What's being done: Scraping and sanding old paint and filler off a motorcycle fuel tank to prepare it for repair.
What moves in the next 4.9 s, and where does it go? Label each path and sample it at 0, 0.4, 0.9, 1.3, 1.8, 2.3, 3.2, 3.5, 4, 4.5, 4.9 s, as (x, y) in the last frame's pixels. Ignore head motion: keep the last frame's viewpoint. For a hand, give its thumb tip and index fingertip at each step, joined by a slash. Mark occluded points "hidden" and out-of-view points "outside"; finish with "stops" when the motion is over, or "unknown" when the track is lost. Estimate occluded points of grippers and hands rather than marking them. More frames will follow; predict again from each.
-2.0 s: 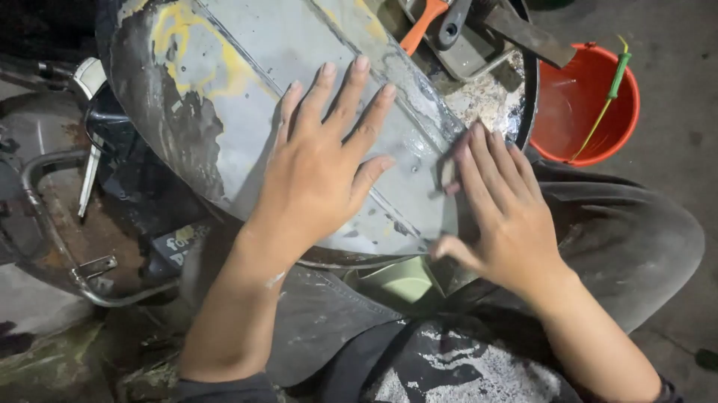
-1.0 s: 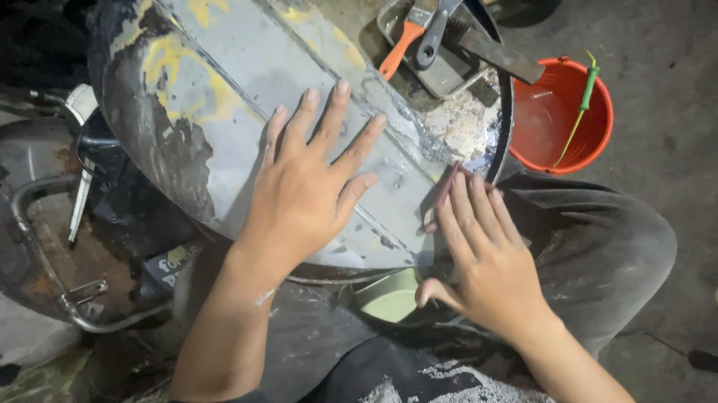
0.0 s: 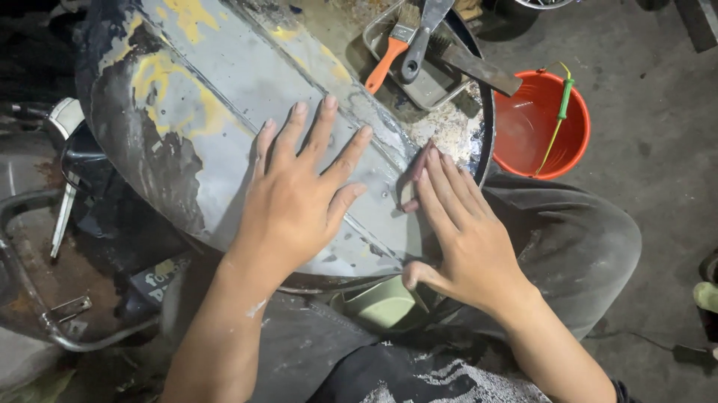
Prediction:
folded maroon sandpaper: (416, 176) (440, 208) (439, 203) (411, 168) (437, 207) (462, 228) (468, 227) (456, 195) (455, 208) (428, 161) (457, 231)
right hand: (397, 281)/(416, 174) (407, 312)/(441, 207) (401, 316)/(435, 212) (382, 283)/(409, 172) (410, 311)/(438, 205) (468, 285)/(461, 224) (469, 244)/(472, 237) (445, 203)/(484, 156) (450, 218)/(470, 160) (417, 167)/(434, 157) (444, 250)/(466, 181)

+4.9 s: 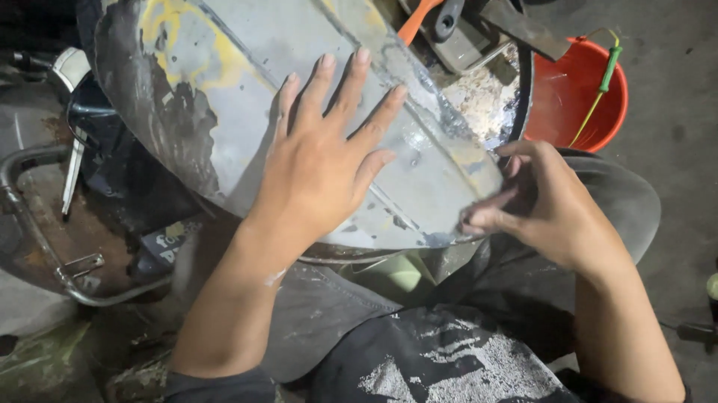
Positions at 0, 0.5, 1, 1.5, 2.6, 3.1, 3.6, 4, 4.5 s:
folded maroon sandpaper: (487, 209) (430, 230) (397, 187) (412, 211) (498, 13) hidden hidden hidden hidden
paint scraper with dark grey handle: (452, 16) (452, 16) (452, 16) (452, 16) (452, 16) (452, 16) outside outside outside
left hand: (388, 151)/(401, 89) (392, 150)/(404, 88) (393, 153)/(403, 88) (332, 129)/(385, 74) (305, 73)/(322, 33) (327, 81)/(332, 41) (325, 82)/(329, 40) (327, 85)/(335, 46) (332, 80)/(341, 49)
right hand: (472, 229)/(500, 155) (413, 244)/(494, 126) (374, 193)/(489, 82) (397, 230)/(507, 97) (494, 21)/(481, 4) (481, 12)/outside (475, 28)/(465, 2) (483, 25)/(474, 6) outside

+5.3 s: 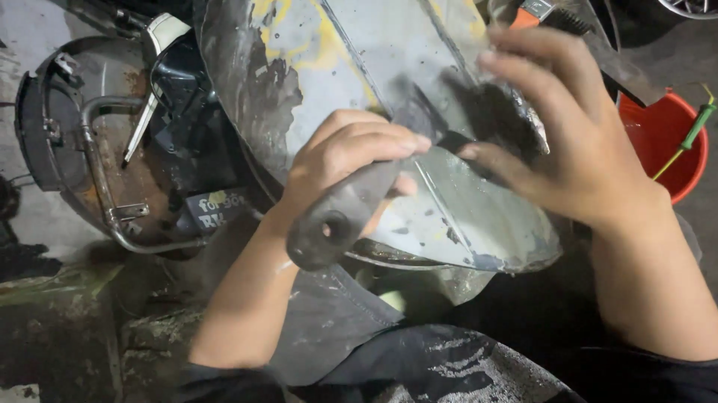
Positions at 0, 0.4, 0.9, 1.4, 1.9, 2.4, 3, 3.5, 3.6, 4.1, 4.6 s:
paint scraper with dark grey handle: (368, 186) (342, 198) (356, 206) (349, 202) (342, 194) (352, 208) (361, 205) (355, 205) (354, 204) (356, 208) (368, 208)
left hand: (425, 183)/(412, 151) (380, 213)/(365, 196) (393, 206)/(371, 210) (388, 198)/(359, 221) (375, 196)/(356, 196) (391, 208)/(367, 221) (403, 222)/(392, 216) (389, 209)/(368, 210) (383, 203)/(363, 197) (384, 215)/(383, 211) (398, 221)/(387, 207)
right hand: (460, 150)/(485, 58) (470, 193)/(520, 27) (465, 186)/(503, 27) stops

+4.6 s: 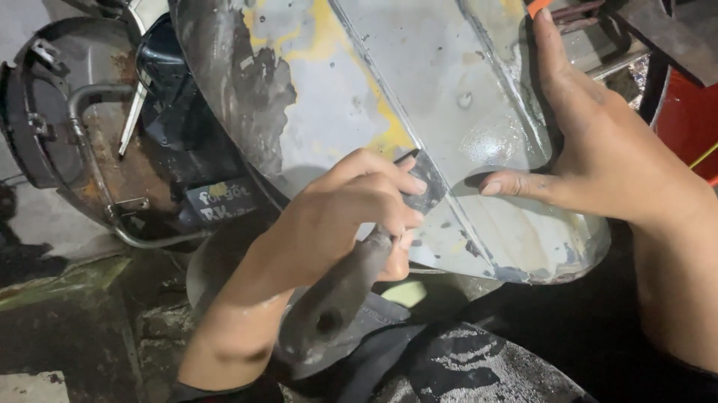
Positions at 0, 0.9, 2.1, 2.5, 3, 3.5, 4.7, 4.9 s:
paint scraper with dark grey handle: (379, 240) (367, 239) (382, 243) (384, 260) (373, 244) (382, 257) (386, 267) (384, 269)
left hand: (414, 245)/(402, 233) (405, 227)/(390, 239) (410, 226)/(417, 234) (419, 242)/(405, 256) (414, 230)/(404, 237) (424, 252)/(423, 242) (421, 240)/(408, 256) (424, 247)/(405, 274)

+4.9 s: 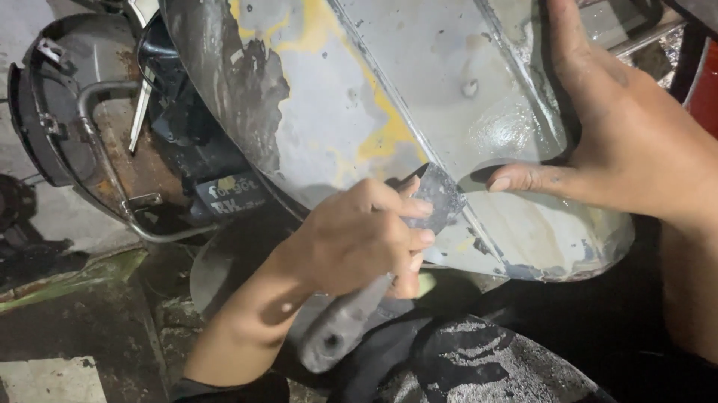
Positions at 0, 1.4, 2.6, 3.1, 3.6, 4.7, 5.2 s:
left hand: (430, 247)/(409, 275) (428, 250)/(421, 249) (423, 247)/(423, 257) (422, 243)/(423, 246) (425, 235)/(417, 258) (433, 245)/(416, 254) (397, 234)/(422, 252)

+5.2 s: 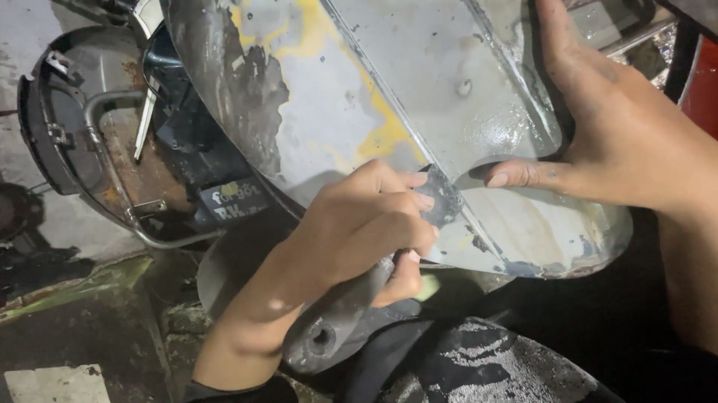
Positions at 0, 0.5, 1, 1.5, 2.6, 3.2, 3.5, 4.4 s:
paint scraper with dark grey handle: (386, 263) (388, 271) (391, 273) (392, 279) (396, 282) (399, 290) (405, 287) (394, 279)
left hand: (397, 233)/(421, 248) (424, 248)/(423, 253) (421, 244)/(428, 260) (438, 251)/(417, 269) (442, 250)/(425, 269) (445, 261)/(454, 272) (420, 256)/(447, 261) (444, 269)/(435, 268)
right hand: (495, 191)/outside (496, 189)/outside (498, 190)/outside (496, 193)/outside (494, 194)/outside (497, 192)/outside (497, 190)/outside (496, 187)/(533, 52)

